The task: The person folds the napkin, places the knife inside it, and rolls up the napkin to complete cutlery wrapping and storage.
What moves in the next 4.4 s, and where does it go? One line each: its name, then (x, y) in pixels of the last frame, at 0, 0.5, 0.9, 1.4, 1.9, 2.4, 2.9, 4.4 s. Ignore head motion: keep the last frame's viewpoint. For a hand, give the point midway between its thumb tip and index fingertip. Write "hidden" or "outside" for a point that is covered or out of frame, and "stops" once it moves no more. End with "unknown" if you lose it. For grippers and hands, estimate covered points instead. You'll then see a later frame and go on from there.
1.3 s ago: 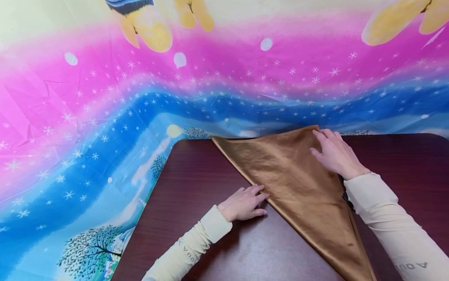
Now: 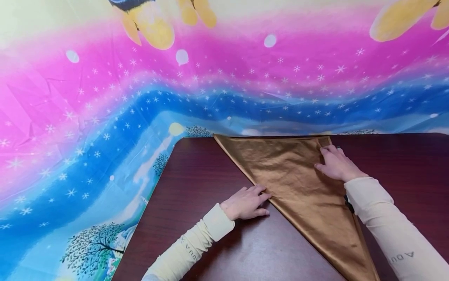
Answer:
left hand: (273, 204) (273, 204) (272, 203) (272, 202) (272, 202) (271, 202) (271, 203) (267, 193)
right hand: (321, 157) (323, 156) (325, 150) (325, 151) (324, 153) (320, 157) (319, 159) (305, 185)

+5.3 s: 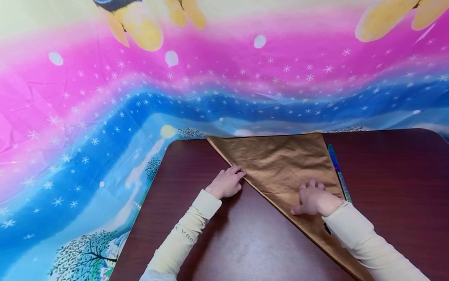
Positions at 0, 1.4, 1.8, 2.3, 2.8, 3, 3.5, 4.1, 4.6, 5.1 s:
golden-brown satin napkin: (297, 180) (291, 185) (285, 191) (280, 200) (276, 211) (276, 215) (275, 221) stops
left hand: (245, 179) (239, 185) (239, 192) (240, 202) (234, 223) (232, 229) (225, 237) (218, 234) (207, 229) (188, 229)
right hand: (301, 199) (303, 214) (307, 223) (311, 231) (319, 239) (321, 242) (322, 247) (323, 247) (330, 245) (355, 250)

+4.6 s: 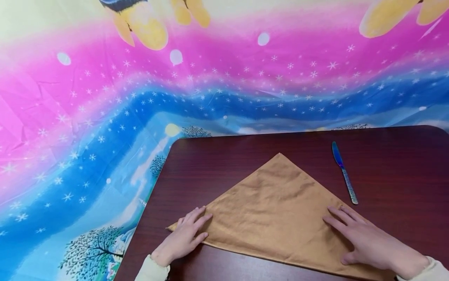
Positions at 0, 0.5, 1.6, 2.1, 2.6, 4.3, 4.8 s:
iridescent table knife: (344, 171) (344, 171) (344, 171) (344, 171) (344, 171) (349, 173) (353, 171)
left hand: (212, 226) (193, 225) (182, 232) (189, 228) (218, 231) (226, 229) (229, 229)
right hand: (334, 242) (359, 246) (375, 246) unknown

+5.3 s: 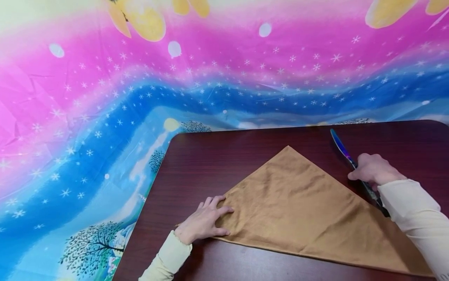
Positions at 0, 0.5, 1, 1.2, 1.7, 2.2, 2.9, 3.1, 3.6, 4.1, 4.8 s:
iridescent table knife: (356, 168) (356, 169) (353, 171) (350, 173) (342, 179) (335, 185) (326, 193) (325, 195) (322, 202) (318, 210) (314, 224)
left hand: (234, 223) (229, 222) (220, 224) stops
right hand: (358, 176) (361, 178) (355, 178) (353, 180) (348, 185) (341, 191) (335, 199) (334, 200) (332, 206) (329, 214) (325, 225)

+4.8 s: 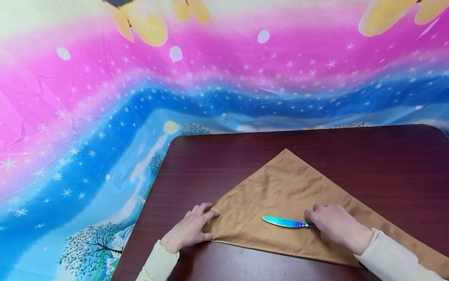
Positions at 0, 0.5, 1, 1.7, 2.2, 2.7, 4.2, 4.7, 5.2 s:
iridescent table knife: (311, 225) (309, 233) (307, 239) (305, 244) (304, 245) stops
left hand: (219, 226) (219, 226) (219, 226) (219, 226) (219, 226) (219, 226) (233, 225) stops
right hand: (322, 226) (320, 233) (319, 239) (316, 245) (316, 245) (315, 246) (331, 235) stops

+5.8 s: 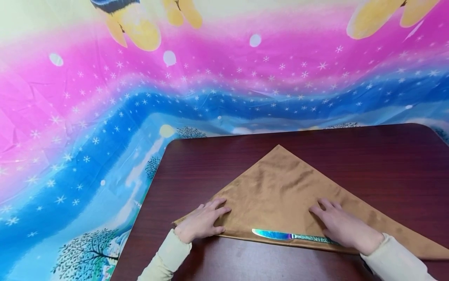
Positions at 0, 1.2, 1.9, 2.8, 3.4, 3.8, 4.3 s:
golden-brown satin napkin: (280, 206) (275, 188) stops
iridescent table knife: (295, 237) (289, 215) stops
left hand: (230, 220) (221, 203) (211, 201) (190, 208) (181, 213) (180, 215) (179, 218)
right hand: (320, 223) (311, 202) (313, 202) (347, 201) (354, 206) stops

